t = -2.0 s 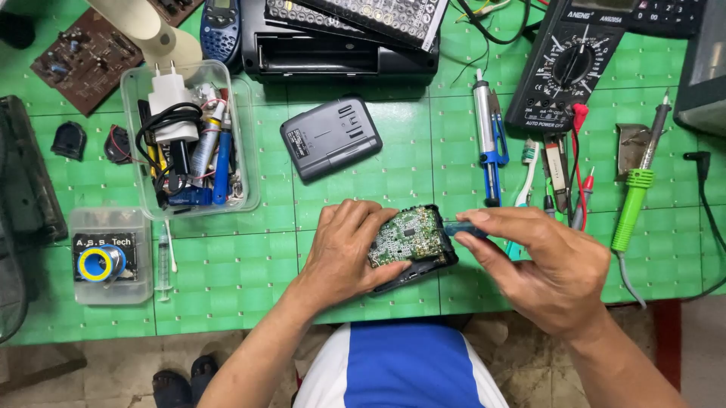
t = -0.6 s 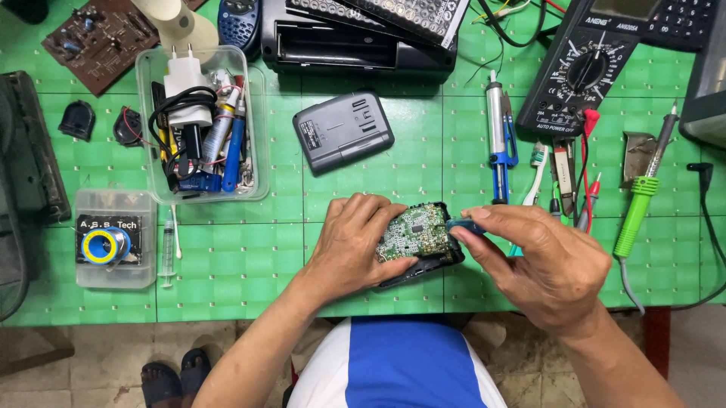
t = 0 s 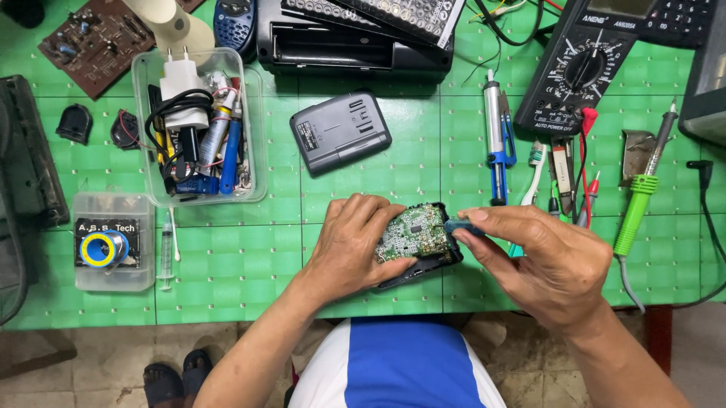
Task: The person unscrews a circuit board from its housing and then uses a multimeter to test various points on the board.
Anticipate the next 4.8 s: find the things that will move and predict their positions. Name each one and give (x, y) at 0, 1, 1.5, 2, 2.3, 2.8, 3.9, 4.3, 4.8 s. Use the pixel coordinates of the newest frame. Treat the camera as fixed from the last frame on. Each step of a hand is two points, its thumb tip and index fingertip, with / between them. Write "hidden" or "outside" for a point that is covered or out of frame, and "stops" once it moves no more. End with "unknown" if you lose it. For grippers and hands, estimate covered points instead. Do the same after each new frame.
right hand: (455, 235)/(478, 217) (458, 231)/(478, 213) (459, 230)/(476, 212) (467, 225)/(478, 202) (465, 226)/(478, 203) (453, 234)/(474, 213) (462, 232)/(477, 214) (458, 232)/(475, 211) (463, 227)/(483, 212)

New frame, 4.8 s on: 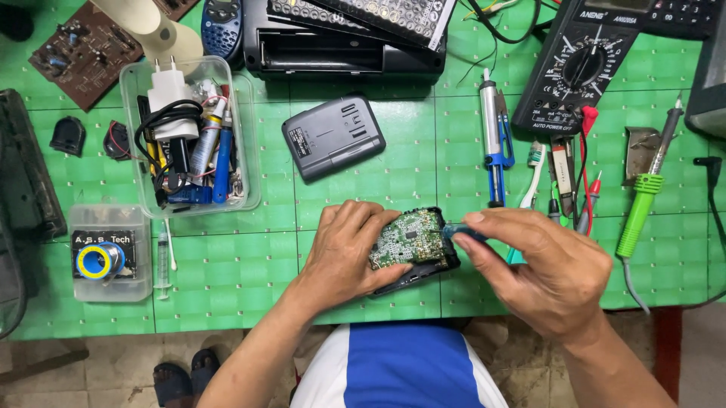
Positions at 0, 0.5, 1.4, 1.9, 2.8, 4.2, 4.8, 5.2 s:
blue-handled screwdriver: (457, 231) (526, 223) (483, 224) (485, 228) (484, 226) (470, 187) stops
black plastic device housing: (423, 271) (424, 271) (422, 270) (424, 273) (424, 273) (409, 280) (405, 279) (406, 272)
left hand: (413, 266)/(396, 215) (412, 268)/(395, 215) (407, 271)/(398, 216) (413, 275)/(398, 217) (413, 272)/(399, 217) (395, 303)/(353, 201) (391, 301)/(344, 227) (380, 288)/(360, 218)
right hand: (455, 237)/(475, 223) (534, 242)/(565, 239) (487, 244)/(498, 244) (491, 261)/(499, 260) (491, 259)/(498, 258) (433, 270)/(422, 213) (438, 269)/(431, 213) (434, 261)/(432, 206)

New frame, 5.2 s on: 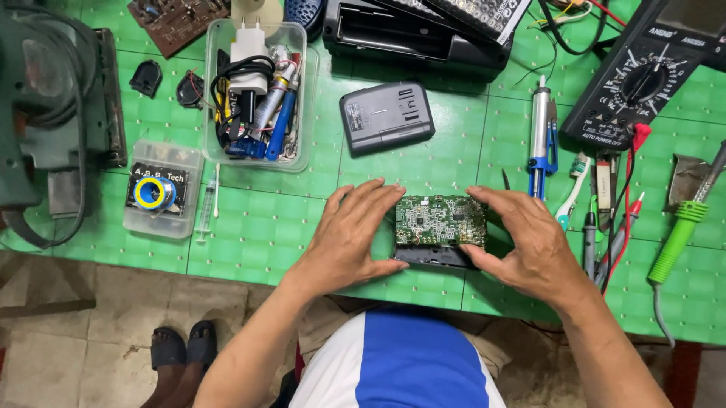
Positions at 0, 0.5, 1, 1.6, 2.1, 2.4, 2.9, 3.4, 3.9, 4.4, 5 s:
left hand: (406, 267)/(401, 194) (414, 231)/(401, 194) (414, 220)/(400, 214) (417, 210)/(397, 221) (424, 208)/(395, 219) (425, 210)/(399, 216) (415, 207)/(397, 218) (434, 250)/(406, 171) (430, 270)/(414, 184) stops
right hand: (464, 248)/(474, 191) (463, 246)/(479, 192) (462, 246)/(483, 190) (458, 248)/(483, 190) (459, 246)/(484, 190) (460, 247)/(485, 190) (460, 248)/(486, 190) (462, 255)/(481, 200) (575, 176)/(580, 167) (645, 79)/(644, 104) (641, 79)/(637, 109)

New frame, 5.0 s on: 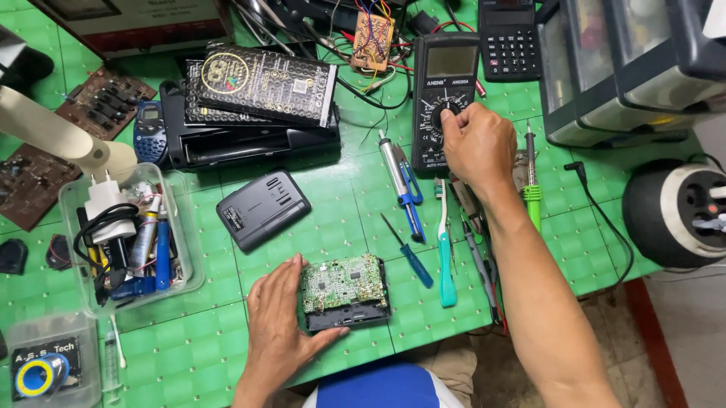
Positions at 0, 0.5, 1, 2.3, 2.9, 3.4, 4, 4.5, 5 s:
red and grey test probe: (492, 230) (492, 230) (492, 230) (492, 230) (492, 230) (492, 215) (547, 223) (566, 254) (549, 258)
right hand: (445, 112)/(455, 133) (445, 111)/(456, 136) (446, 110)/(453, 139) (505, 151)/(504, 166) (515, 248)/(514, 241) (484, 221)/(501, 213) (534, 229)/(546, 217) (559, 251)/(554, 239) (531, 260)/(527, 254)

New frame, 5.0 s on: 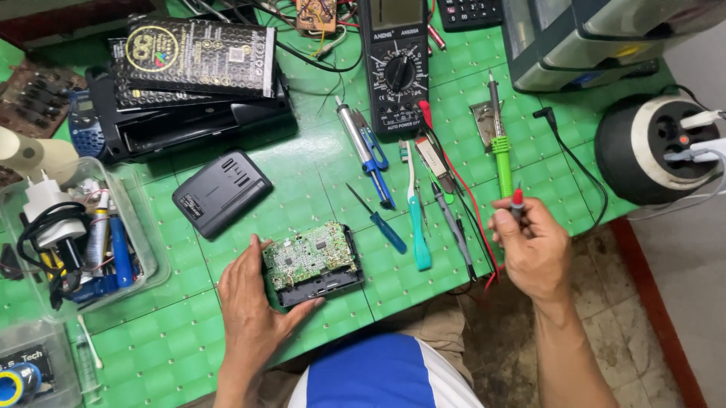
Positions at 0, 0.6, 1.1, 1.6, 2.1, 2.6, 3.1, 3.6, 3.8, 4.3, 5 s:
red and grey test probe: (517, 207) (482, 237) (497, 232) (476, 257) (512, 307) (461, 305) (419, 311) (393, 279) (460, 269) (576, 270) hidden
thin black test probe: hidden hidden (462, 247) (458, 238) (478, 282) (423, 282) (362, 297) (368, 310) (358, 317) (351, 341) (319, 345)
left hand: (323, 298)/(255, 236) (322, 297)/(255, 240) (322, 297)/(254, 239) (322, 297)/(254, 239) (319, 311)/(239, 249) (347, 335)/(333, 332) (362, 297)/(367, 295) (366, 315)/(377, 311) (357, 319)/(369, 313) (355, 338)/(360, 332) (335, 341)/(332, 329)
right hand: (501, 212)/(497, 207) (463, 240)/(472, 227) (475, 232)/(483, 221) (462, 259)/(476, 254) (479, 299)/(484, 300) (428, 303)/(429, 279) (399, 310)/(401, 308) (409, 269)/(385, 254) (436, 264)/(436, 239) (567, 271)/(556, 252) (641, 307)/(624, 317)

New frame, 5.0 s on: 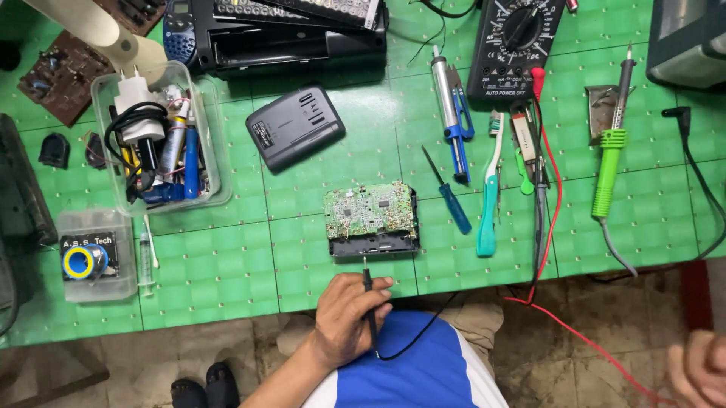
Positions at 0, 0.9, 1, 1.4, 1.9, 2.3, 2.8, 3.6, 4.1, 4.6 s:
red and grey test probe: hidden (709, 295) (656, 292) (584, 321) (605, 314) (554, 298) (546, 301) (533, 299) (481, 297) (413, 273)
thin black test probe: (370, 306) (319, 310) (312, 314) (332, 324) (369, 318) (418, 321) (424, 320) (487, 301) (417, 296) (350, 298)
left hand: (387, 307)/(386, 294) (337, 303)/(326, 294) (332, 307)/(319, 298) (351, 320)/(343, 308) (384, 316)/(396, 314) (438, 334)/(442, 321) (450, 334)/(442, 319) (506, 327)/(490, 308) (449, 312)/(422, 306) (396, 311)/(361, 311)
right hand: outside/(718, 370) (673, 313)/(668, 280) (625, 309)/(608, 293) (569, 321)/(566, 314) (588, 308)/(592, 301) (551, 299)/(542, 293) (532, 308)/(524, 293) (532, 307)/(520, 299) (597, 297)/(592, 291) (545, 316)/(566, 310)

